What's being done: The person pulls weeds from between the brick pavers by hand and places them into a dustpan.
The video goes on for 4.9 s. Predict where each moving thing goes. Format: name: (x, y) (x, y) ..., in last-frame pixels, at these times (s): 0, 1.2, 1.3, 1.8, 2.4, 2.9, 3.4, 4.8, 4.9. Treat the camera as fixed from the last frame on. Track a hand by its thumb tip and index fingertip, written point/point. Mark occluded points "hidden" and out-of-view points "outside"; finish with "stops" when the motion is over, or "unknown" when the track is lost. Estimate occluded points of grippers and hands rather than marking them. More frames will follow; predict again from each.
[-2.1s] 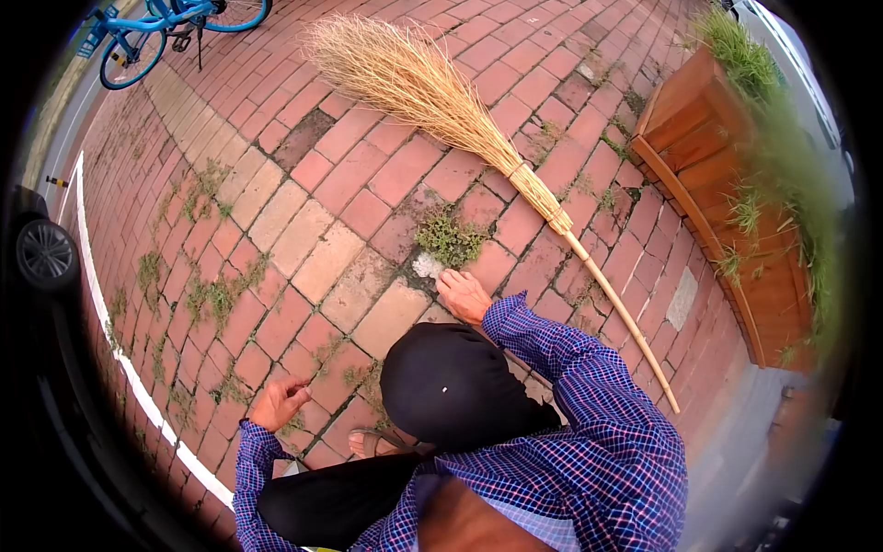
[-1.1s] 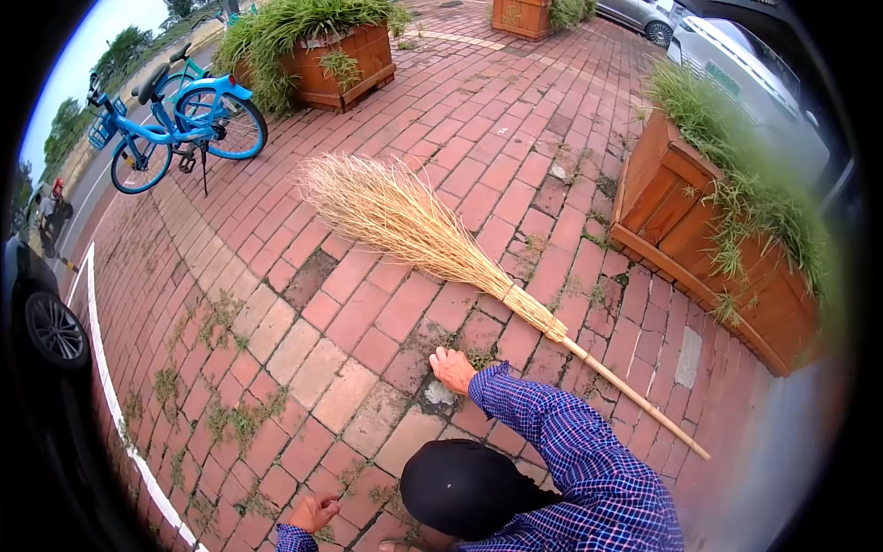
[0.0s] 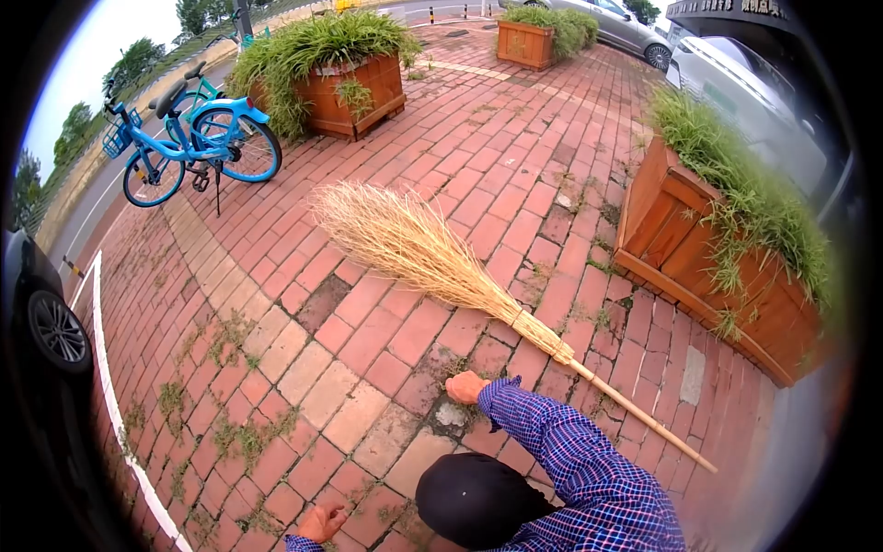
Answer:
leafy weed clump with dark soil roots: (457, 373) (471, 387) (471, 387) (471, 387) (472, 398) (479, 403) (490, 419) (470, 415) (472, 420)
left hand: (346, 517)/(343, 508) (344, 511)/(340, 503) (344, 512)/(340, 504) (340, 513)/(336, 505) (339, 511)/(335, 504) (344, 513)/(339, 507) (348, 511)/(344, 505) (340, 548)/(335, 544) outside
right hand: (450, 392)/(457, 391) (466, 447)/(470, 441) (464, 444)/(467, 438) (468, 393)/(473, 389) (465, 397)/(477, 392) (480, 405)/(484, 400) (500, 427)/(505, 421) (464, 422)/(477, 424) (465, 423)/(477, 426)

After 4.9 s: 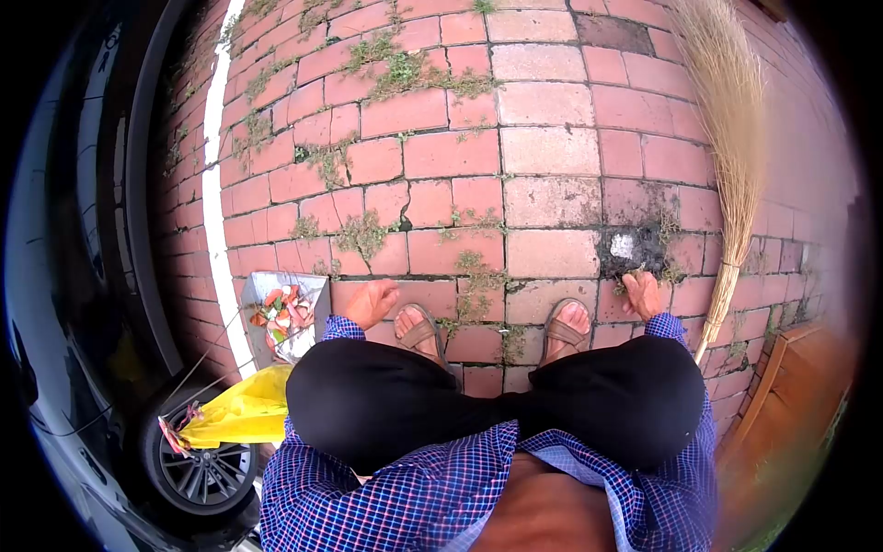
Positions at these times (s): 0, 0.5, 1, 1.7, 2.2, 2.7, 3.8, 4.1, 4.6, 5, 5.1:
leafy weed clump with dark soil roots: (628, 279) (594, 180) (266, 301) stops
bunch of thin green weeds: (362, 235) (362, 235) (371, 233) (384, 230) (376, 237) (384, 243) (481, 266) (489, 281) (489, 283) (485, 294) (486, 296)
left hand: (395, 295)/(393, 286) (378, 238)/(372, 218) (368, 238)/(350, 228) (350, 241)/(345, 239) (350, 240)/(352, 240) (351, 249)/(362, 248) (451, 262)/(457, 253) (462, 279)/(461, 272) (469, 290)/(470, 290) (465, 299)/(467, 306) (465, 300)/(464, 307)
right hand: (625, 276)/(626, 289) (567, 200)/(574, 198) (225, 278)/(214, 257) (368, 241)/(364, 225) (345, 225)/(358, 243) (352, 233)/(367, 244) (498, 264)/(500, 260) (486, 289)/(490, 279) (484, 269)/(482, 284) (474, 275)/(478, 287) (475, 276)/(478, 287)

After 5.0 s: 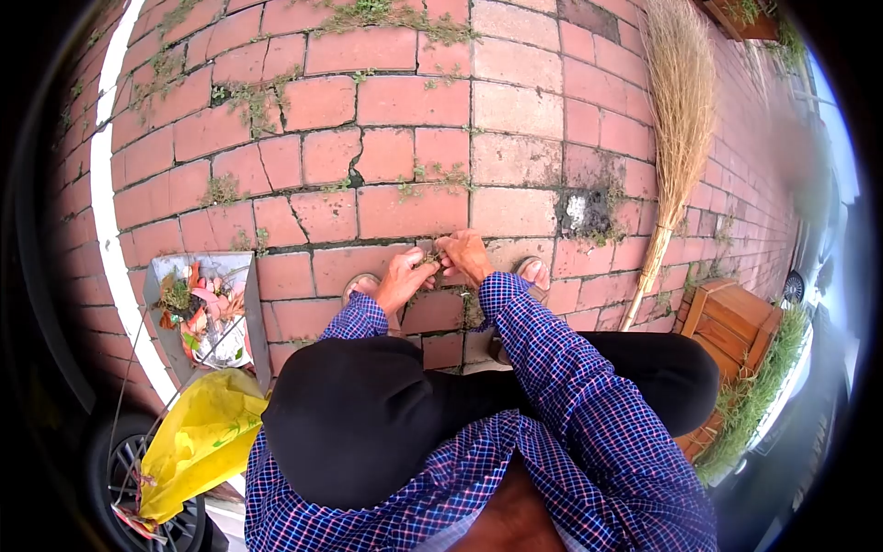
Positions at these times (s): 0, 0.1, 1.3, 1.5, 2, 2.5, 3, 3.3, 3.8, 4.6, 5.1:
bunch of thin green weeds: (432, 257) (433, 258) (437, 265) (420, 265) (434, 274) (440, 315) (421, 298) (416, 274) (282, 231) (210, 338) (210, 338)
small wispy weed sprigs: (439, 175) (439, 175) (439, 175) (439, 175) (439, 175) (419, 178) (422, 174) (429, 175) (395, 195) hidden hidden
left hand: (433, 264)/(433, 272) (434, 265)/(432, 273) (431, 297)/(439, 287) (421, 301)/(424, 294) (437, 301)/(428, 296) (456, 316)/(441, 314) (439, 297)/(428, 301) (418, 278)/(417, 282) (244, 263)/(246, 271) (87, 490)/(89, 495) (90, 480)/(101, 478)
right hand: (437, 237)/(441, 250) (438, 237)/(440, 249) (474, 261)/(484, 254) (485, 252)/(492, 248) (460, 185)/(469, 191) (422, 176)/(440, 178) (434, 178)/(435, 186) (445, 181)/(447, 181) (385, 166)/(392, 175) (433, 80)/(456, 70) (501, 333)/(478, 331)

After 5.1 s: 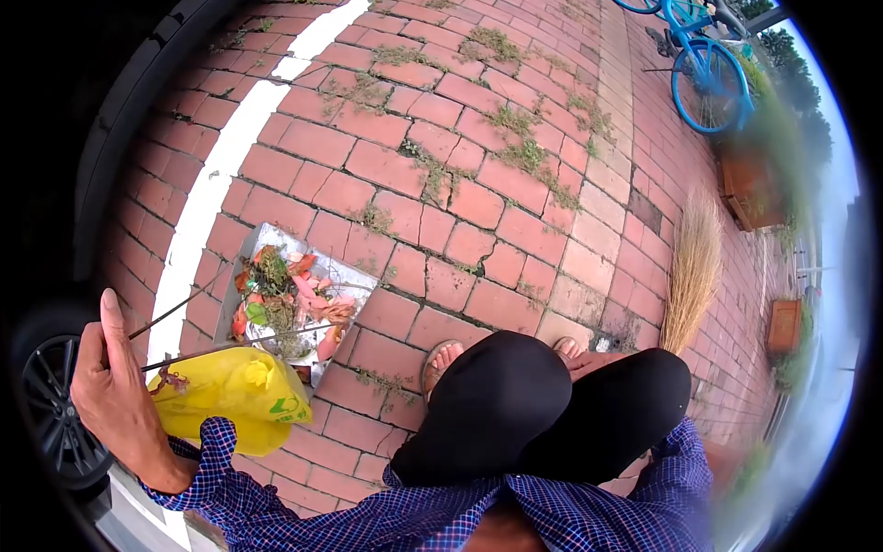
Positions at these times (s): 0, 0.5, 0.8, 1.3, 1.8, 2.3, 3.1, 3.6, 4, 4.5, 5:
stringy green weed tuft: (437, 175) (437, 175) (437, 175) (437, 175) (448, 177) (446, 182) (462, 204) hidden hidden hidden hidden
small green weed tuft: (374, 218) (374, 218) (374, 218) (374, 218) (374, 218) (374, 218) (374, 218) (374, 218) (365, 234) (360, 239) (364, 246)
left hand: (111, 313)/(118, 330) (120, 303)/(104, 264) (394, 165)/(385, 153) (438, 175)/(435, 159) (448, 166)/(443, 177) (446, 163)/(447, 176) (468, 194)/(461, 210) (360, 237)/(348, 219) (357, 257)/(352, 245) (367, 261)/(365, 248) (370, 256)/(366, 245)
right hand: (573, 387)/(557, 384) (517, 301)/(510, 297) (476, 184)/(478, 169) (468, 177)/(470, 170) (454, 183)/(457, 182) (453, 156)/(454, 180) (455, 193)/(459, 202) (403, 198)/(405, 190) (378, 229)/(368, 216) (371, 229)/(368, 229) (363, 230)/(363, 229)

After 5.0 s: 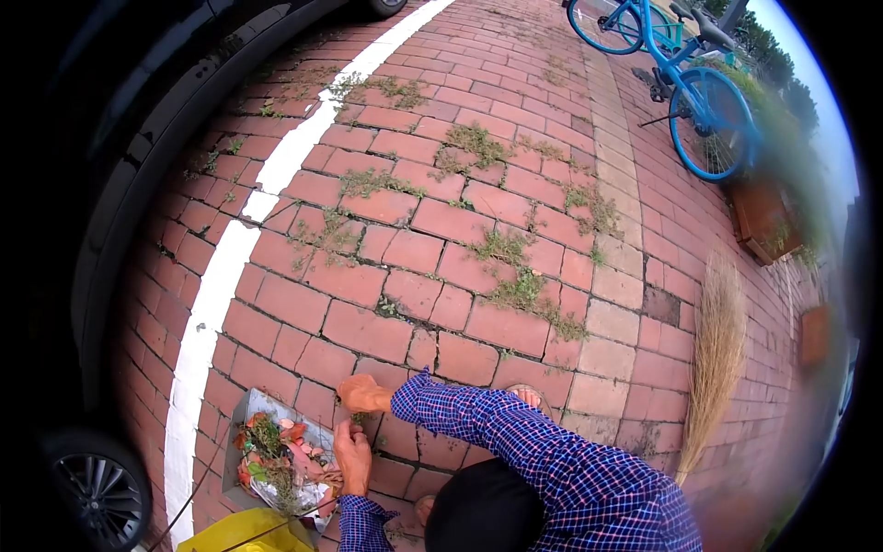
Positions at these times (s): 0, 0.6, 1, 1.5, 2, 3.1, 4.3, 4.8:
small green weed tuft: (353, 411) (303, 426) hidden hidden hidden hidden hidden hidden
bunch of leafy green weeds: (520, 290) (520, 290) (520, 290) (520, 290) (524, 301) (523, 316) (546, 347) (562, 325)
left hand: (355, 433)/(351, 420) (384, 504)/(385, 495) (407, 541)/(407, 533) (423, 518)/(423, 511) (428, 498)/(426, 494) (431, 476)/(420, 481) stops
right hand: (348, 401)/(349, 398) (313, 426)/(335, 421) (453, 345)/(441, 326) (530, 313)/(517, 294) (521, 315)/(531, 306) (512, 310)/(522, 306) (548, 355)/(549, 347) (565, 332)/(560, 317)

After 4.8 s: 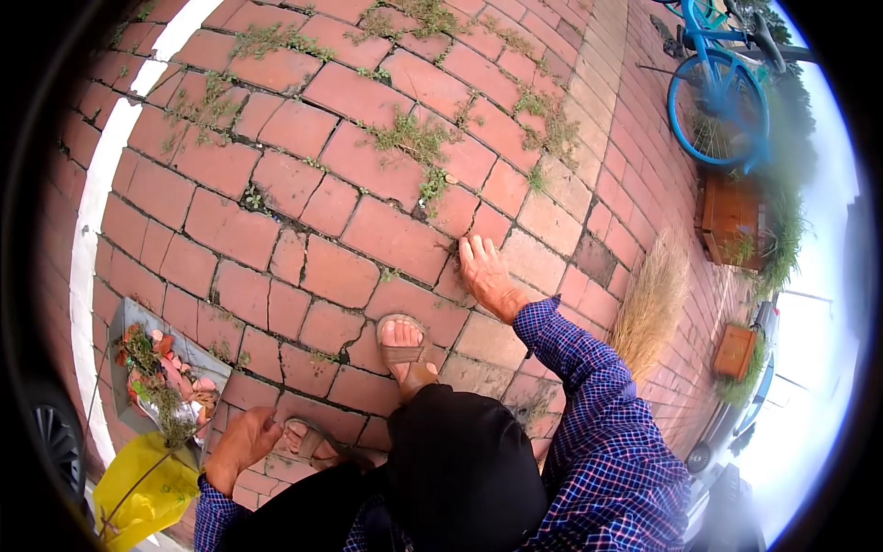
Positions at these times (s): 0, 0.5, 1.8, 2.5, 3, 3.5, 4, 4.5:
bunch of leafy green weeds: (466, 257) (463, 266) (471, 255) (484, 254) (483, 259) (360, 227) (148, 400) (148, 400)
left hand: (280, 429)/(272, 421) (279, 430)/(272, 416) (274, 423)/(267, 412) (278, 418)/(267, 414) (274, 421)/(267, 410) (284, 456)/(271, 454) (292, 477)/(293, 477) (317, 476)/(324, 472)
right hand: (469, 265)/(467, 246) (467, 253)/(475, 249) (473, 256)/(478, 253) (477, 262)/(493, 258) (482, 255)/(487, 261) (339, 230)/(346, 231) (335, 260)/(342, 252) (363, 185)/(347, 163)

